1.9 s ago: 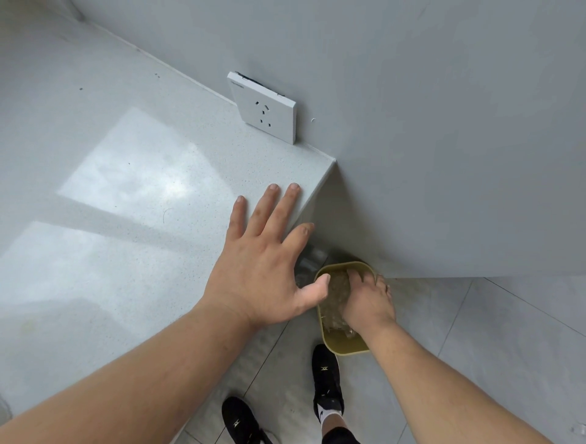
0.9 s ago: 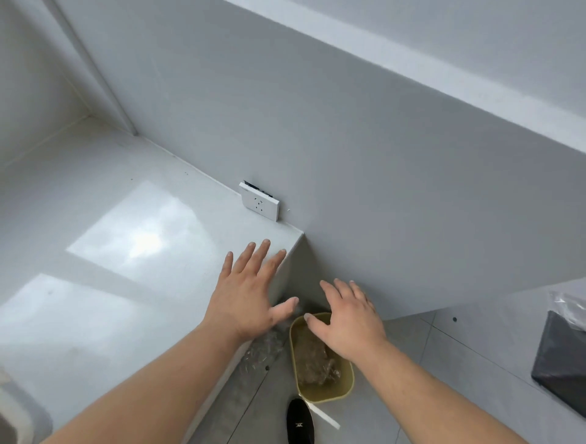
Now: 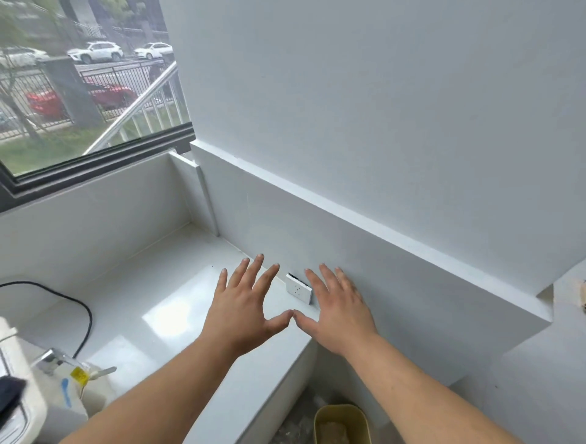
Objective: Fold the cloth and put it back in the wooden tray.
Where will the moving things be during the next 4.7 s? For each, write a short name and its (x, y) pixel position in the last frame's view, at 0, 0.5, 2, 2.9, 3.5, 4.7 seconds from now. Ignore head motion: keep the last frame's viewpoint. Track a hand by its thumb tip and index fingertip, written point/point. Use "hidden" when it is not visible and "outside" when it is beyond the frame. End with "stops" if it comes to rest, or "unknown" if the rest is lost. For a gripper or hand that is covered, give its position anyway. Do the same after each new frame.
dark navy cloth: (8, 395) (8, 395) (8, 395) (8, 395) outside outside
left hand: (293, 308)/(276, 260) (257, 280)/(231, 229) outside outside outside outside
right hand: (295, 310)/(309, 266) (262, 277)/(272, 225) outside outside outside outside

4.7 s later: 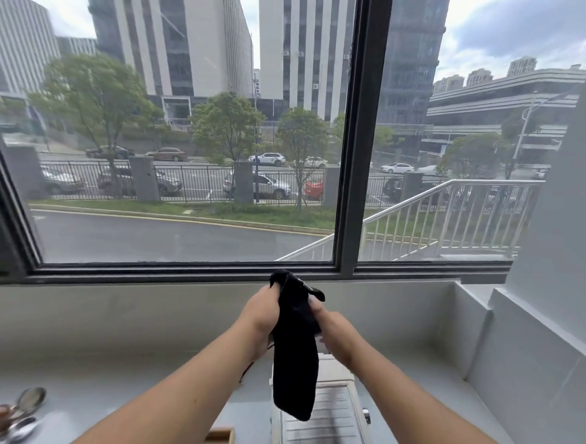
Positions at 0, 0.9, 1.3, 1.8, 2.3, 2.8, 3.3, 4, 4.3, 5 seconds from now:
dark navy cloth: (295, 343) (271, 337) (278, 329) (269, 320) (254, 349) (214, 316) (204, 345) (202, 346) (189, 344) (188, 358)
left hand: (279, 282)/(295, 289) (266, 307)/(267, 294) (272, 308)/(259, 300) (277, 312)/(266, 292) (226, 275)/(244, 282) (174, 268)/(192, 274) (149, 307)/(165, 312) (143, 332)/(145, 310) (126, 323)/(126, 321) (139, 324)/(133, 331)
right hand: (308, 297)/(294, 325) (300, 303)/(304, 315) (307, 272)/(290, 282) (284, 288)/(262, 292) (257, 308)/(254, 319) (240, 304)/(231, 308) (237, 331)/(228, 303) (234, 324)/(244, 296) (231, 322)/(221, 321) (202, 315)/(205, 322)

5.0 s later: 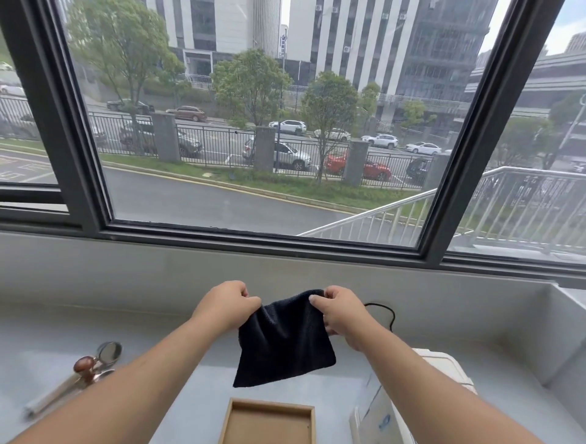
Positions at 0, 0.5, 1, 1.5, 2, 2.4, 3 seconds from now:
dark navy cloth: (284, 339) (288, 343) (288, 331) (284, 324) (272, 381) (268, 416) outside
left hand: (251, 303)/(243, 309) (283, 299)/(280, 307) (271, 315)/(272, 301) (274, 312)/(273, 311) (259, 370)/(256, 361) (256, 405)/(255, 397) (254, 438)/(251, 429)
right hand: (312, 299)/(314, 306) (284, 324)/(283, 308) (300, 312)/(292, 296) (309, 301)/(297, 292) (291, 379)/(288, 360) (290, 413)/(284, 393) outside/(285, 424)

